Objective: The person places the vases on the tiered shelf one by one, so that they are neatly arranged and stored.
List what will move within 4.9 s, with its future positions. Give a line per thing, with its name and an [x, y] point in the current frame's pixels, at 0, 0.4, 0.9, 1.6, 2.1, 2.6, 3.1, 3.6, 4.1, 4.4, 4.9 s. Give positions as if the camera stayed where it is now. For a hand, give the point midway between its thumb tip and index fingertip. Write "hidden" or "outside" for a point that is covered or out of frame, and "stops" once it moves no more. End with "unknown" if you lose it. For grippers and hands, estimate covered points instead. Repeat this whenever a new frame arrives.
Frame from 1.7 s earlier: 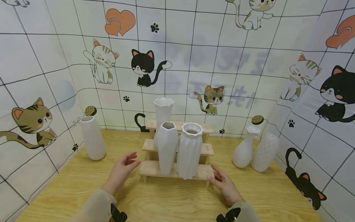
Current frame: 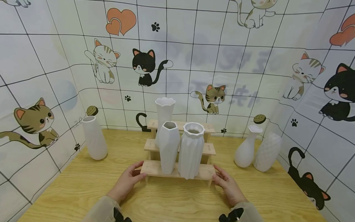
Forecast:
white bulbous vase with narrow neck: [246, 149] [246, 149] [246, 149] [247, 146] [248, 146] [248, 146] [248, 146] [247, 145] [243, 138] [236, 133] [223, 128]
right hand: [216, 169] [222, 166] [248, 151] [253, 146] [249, 146] [249, 147] [249, 147] [248, 147] [245, 138] [239, 132] [224, 127]

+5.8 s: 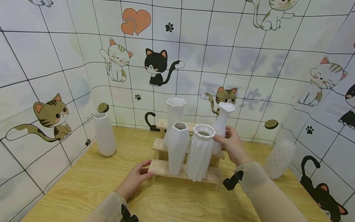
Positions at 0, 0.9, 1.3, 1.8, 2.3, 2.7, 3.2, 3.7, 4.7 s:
white bulbous vase with narrow neck: [220, 129] [216, 127] [215, 127] [213, 124] stops
right hand: [219, 131] [216, 131] [215, 131] [215, 129] [214, 129] [215, 130] [221, 138] [248, 142] [292, 154]

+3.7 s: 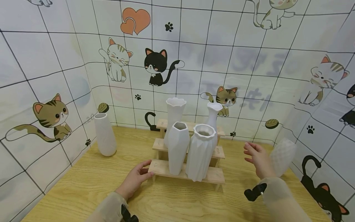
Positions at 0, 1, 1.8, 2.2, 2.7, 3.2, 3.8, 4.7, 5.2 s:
white diamond-textured vase: [282, 157] [282, 157] [281, 156] [281, 156] [280, 155] [276, 147] [264, 129] [242, 106] [231, 103]
right hand: [249, 142] [293, 153] [282, 154] [283, 154] [281, 154] [278, 145] [267, 126] [243, 103] [233, 102]

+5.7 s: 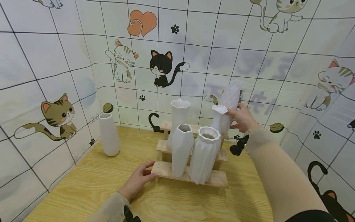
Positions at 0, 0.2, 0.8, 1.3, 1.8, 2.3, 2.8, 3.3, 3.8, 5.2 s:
right hand: [231, 106] [229, 107] [227, 108] [225, 108] [225, 109] [225, 109] [225, 110] [225, 110] [224, 110] [230, 120]

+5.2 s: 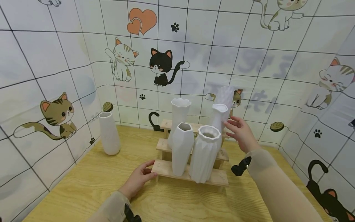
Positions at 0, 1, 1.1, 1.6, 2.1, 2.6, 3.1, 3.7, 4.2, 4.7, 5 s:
left hand: [158, 166] [159, 166] [158, 167] [158, 167] [159, 166] [159, 166] [154, 163] [124, 147] [107, 137] [108, 131] [110, 131]
right hand: [231, 119] [236, 148] [235, 151] [231, 166] [225, 172] [225, 174] stops

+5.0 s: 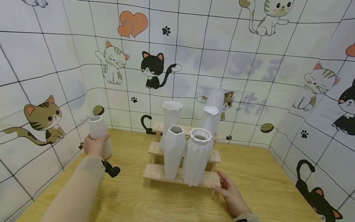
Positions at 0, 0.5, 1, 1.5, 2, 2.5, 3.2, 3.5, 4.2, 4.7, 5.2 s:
white tapered vase with plain round mouth: [100, 138] [100, 137] [100, 138] [102, 137] [107, 131] [119, 122] [134, 109] [140, 104] [156, 101] [163, 101] [165, 101]
left hand: [101, 134] [101, 134] [101, 135] [103, 134] [109, 127] [121, 118] [136, 106] [143, 102] [159, 98] [164, 99] [166, 100]

